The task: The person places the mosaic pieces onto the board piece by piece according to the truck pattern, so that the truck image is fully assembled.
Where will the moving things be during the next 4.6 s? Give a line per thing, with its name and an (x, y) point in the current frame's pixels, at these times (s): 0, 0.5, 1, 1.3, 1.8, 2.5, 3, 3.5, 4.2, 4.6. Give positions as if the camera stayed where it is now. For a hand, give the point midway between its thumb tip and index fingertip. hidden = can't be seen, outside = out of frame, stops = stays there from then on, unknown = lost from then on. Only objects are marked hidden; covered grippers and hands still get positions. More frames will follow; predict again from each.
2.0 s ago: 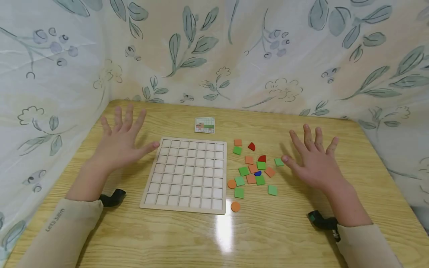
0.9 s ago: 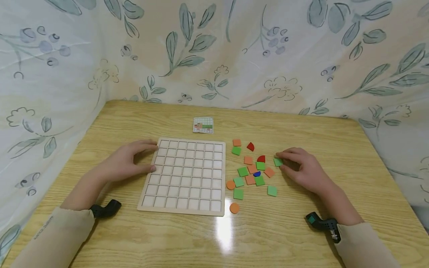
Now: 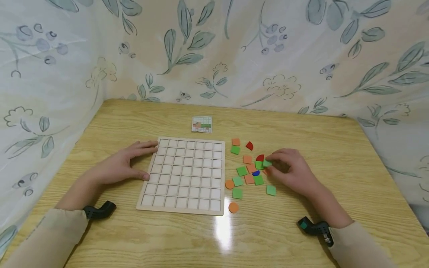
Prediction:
light green square tile: (267, 164) (240, 170) (219, 171) stops
green square tile: (242, 171) hidden hidden hidden hidden hidden (241, 171) (245, 172) (238, 173) (226, 178)
right hand: (270, 166) (243, 172) (221, 173) (221, 174) (220, 174) (229, 172) (243, 171) (246, 173) (240, 174) (228, 179)

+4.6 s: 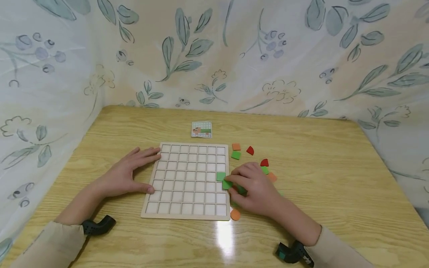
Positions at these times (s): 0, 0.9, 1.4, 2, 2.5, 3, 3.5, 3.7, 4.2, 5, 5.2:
light green square tile: (242, 188) (242, 188) (242, 188) (242, 188) (242, 188) (244, 190) (244, 189) (244, 189) (235, 186) (213, 186) (211, 186)
right hand: (229, 186) (223, 188) (224, 188) (231, 186) (242, 188) (246, 191) (245, 191) (245, 190) (235, 187) (213, 187) (212, 188)

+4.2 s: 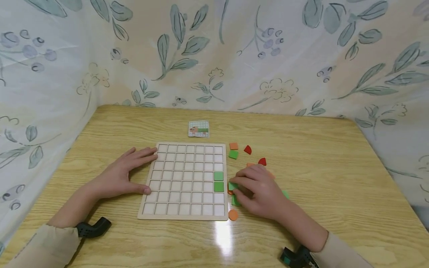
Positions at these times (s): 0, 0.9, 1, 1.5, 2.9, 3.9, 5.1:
light green square tile: (233, 186) (210, 186) stops
right hand: (233, 188) (211, 188) (209, 188) (208, 189) (220, 192) (239, 203) (236, 195)

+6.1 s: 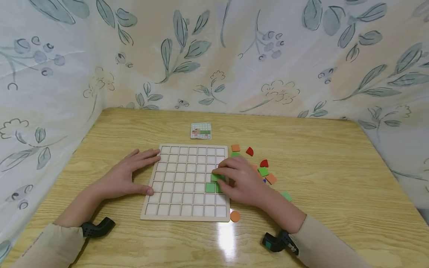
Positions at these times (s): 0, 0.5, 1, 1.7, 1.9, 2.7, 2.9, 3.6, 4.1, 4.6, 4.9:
green square tile: (235, 155) (235, 155) (235, 155) hidden hidden (234, 156) (235, 156) (231, 156) (219, 163) (201, 175) (198, 178)
right hand: (217, 179) (211, 179) (211, 179) (219, 167) (224, 163) (236, 158) (236, 158) (234, 157) (220, 166) (202, 176) (200, 179)

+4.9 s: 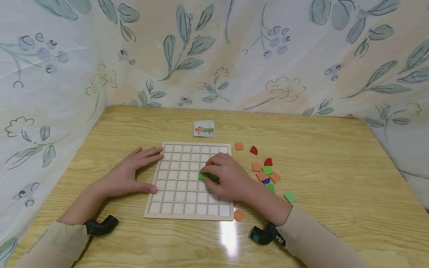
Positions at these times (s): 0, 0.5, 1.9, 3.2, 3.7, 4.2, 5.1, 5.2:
green square tile: (270, 188) (270, 188) hidden (269, 189) (268, 189) (267, 190) (244, 186) (241, 186)
right hand: (203, 177) (203, 177) (228, 181) (271, 192) (270, 192) (270, 194) (245, 189) (242, 189)

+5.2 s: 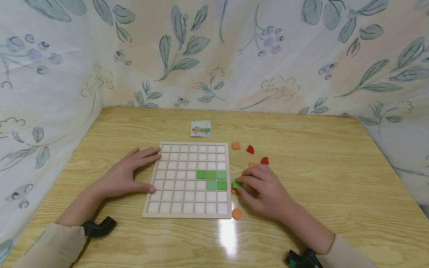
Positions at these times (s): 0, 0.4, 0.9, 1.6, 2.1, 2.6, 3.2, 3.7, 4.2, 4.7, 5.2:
green square tile: (237, 184) (225, 184) (210, 183) (200, 184) stops
green square tile: (264, 169) (264, 169) (264, 169) (264, 169) (264, 169) (264, 169) (264, 169) (264, 169) (264, 169) (264, 169) (278, 167)
right hand: (238, 187) (226, 186) (212, 185) (201, 187) (201, 188) (202, 186) (214, 184) (226, 179) (250, 170) (267, 171) (282, 169)

